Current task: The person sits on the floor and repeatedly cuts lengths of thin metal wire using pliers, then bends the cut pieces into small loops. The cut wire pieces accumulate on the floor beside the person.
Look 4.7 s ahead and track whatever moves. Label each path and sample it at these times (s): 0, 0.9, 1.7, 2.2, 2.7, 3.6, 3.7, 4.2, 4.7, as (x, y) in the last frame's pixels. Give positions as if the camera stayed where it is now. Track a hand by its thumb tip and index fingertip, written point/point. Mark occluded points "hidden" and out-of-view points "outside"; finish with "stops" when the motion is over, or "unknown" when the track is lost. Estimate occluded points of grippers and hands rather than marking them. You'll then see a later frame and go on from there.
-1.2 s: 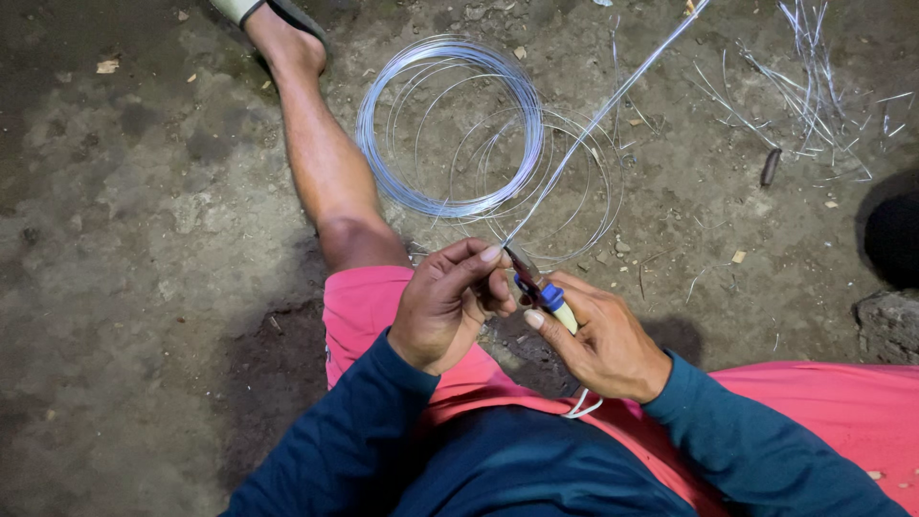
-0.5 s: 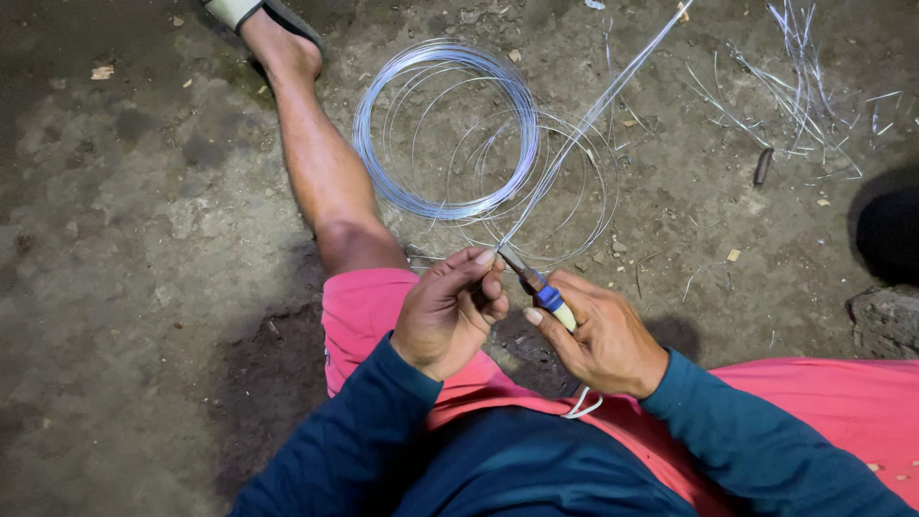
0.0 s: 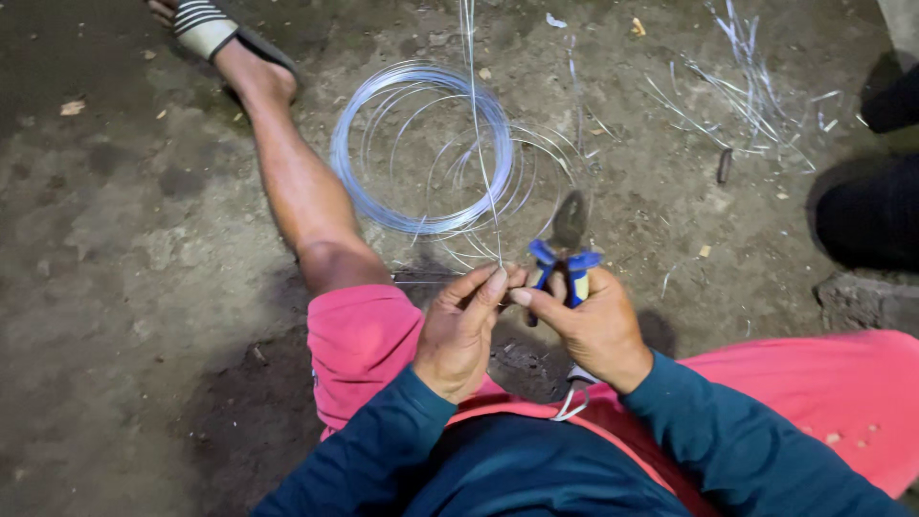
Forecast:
pliers with blue and cream handles: (564, 256) (554, 283) (554, 307) (552, 325) (553, 321) (546, 320) (543, 319) (539, 316) (543, 273)
long folded piece of thin wire: (478, 136) (461, 169) (509, 136) (545, 142) (536, 146) (525, 139) (531, 137) (528, 134) (579, 131)
left hand: (497, 280)/(510, 270) (495, 285)/(512, 277) (491, 302)/(502, 297) (489, 310)/(495, 304) (489, 307)/(490, 305) (481, 296)/(489, 298) (479, 294)/(489, 299) (470, 291)/(481, 300) (482, 287)/(488, 285)
right hand: (524, 293)/(555, 296) (530, 329)/(537, 324) (551, 339)/(543, 321) (547, 356)/(541, 336) (551, 357)/(549, 335) (543, 358)/(548, 341) (541, 357)/(554, 345) (537, 350)/(542, 335) (509, 319)/(530, 319)

